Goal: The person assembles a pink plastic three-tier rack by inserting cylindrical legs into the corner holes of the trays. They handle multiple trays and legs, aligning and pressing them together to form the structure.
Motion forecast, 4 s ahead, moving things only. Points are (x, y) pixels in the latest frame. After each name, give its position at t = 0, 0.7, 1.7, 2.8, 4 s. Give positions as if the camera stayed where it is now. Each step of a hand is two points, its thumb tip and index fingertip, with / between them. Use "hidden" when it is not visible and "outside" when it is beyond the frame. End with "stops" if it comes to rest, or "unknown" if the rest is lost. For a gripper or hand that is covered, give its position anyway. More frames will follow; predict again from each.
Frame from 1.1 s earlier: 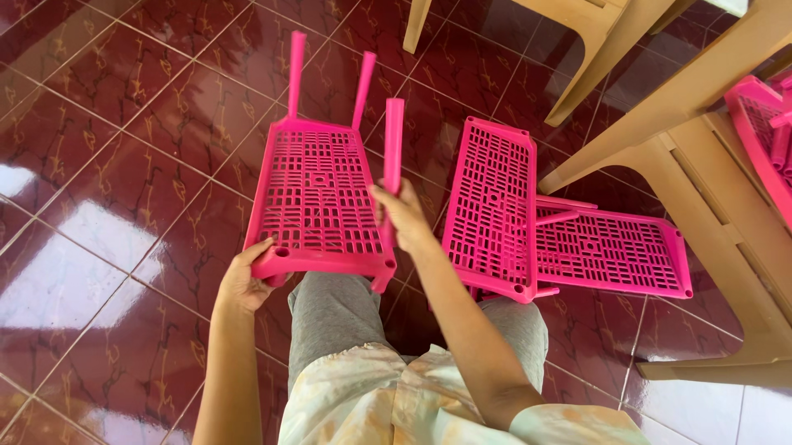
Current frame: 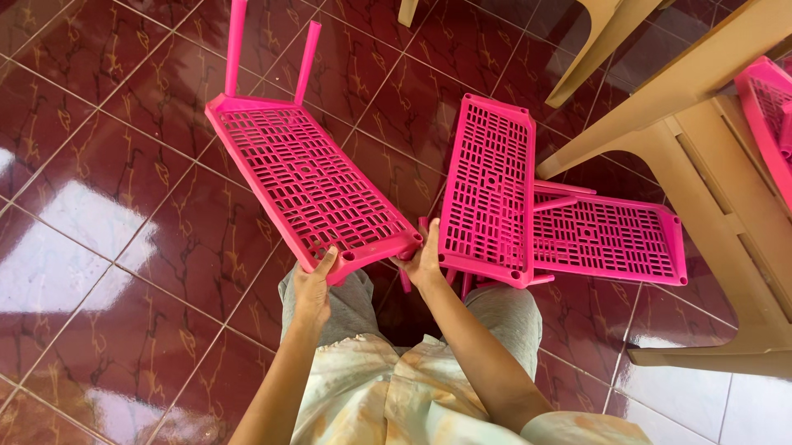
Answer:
pink perforated tray with two legs attached: (316, 183) (322, 218) (230, 175) (296, 138) (322, 156)
pink cylindrical leg: (403, 272) hidden (361, 257) (361, 257) hidden
left hand: (332, 250)/(327, 243) (280, 229)/(290, 230) (261, 205)/(243, 195) (329, 212)/(315, 185) (333, 204)/(323, 172)
right hand: (421, 226)/(409, 230) (439, 209)/(426, 198) (357, 177)/(349, 142) (370, 120)/(355, 163) (401, 81)/(401, 131)

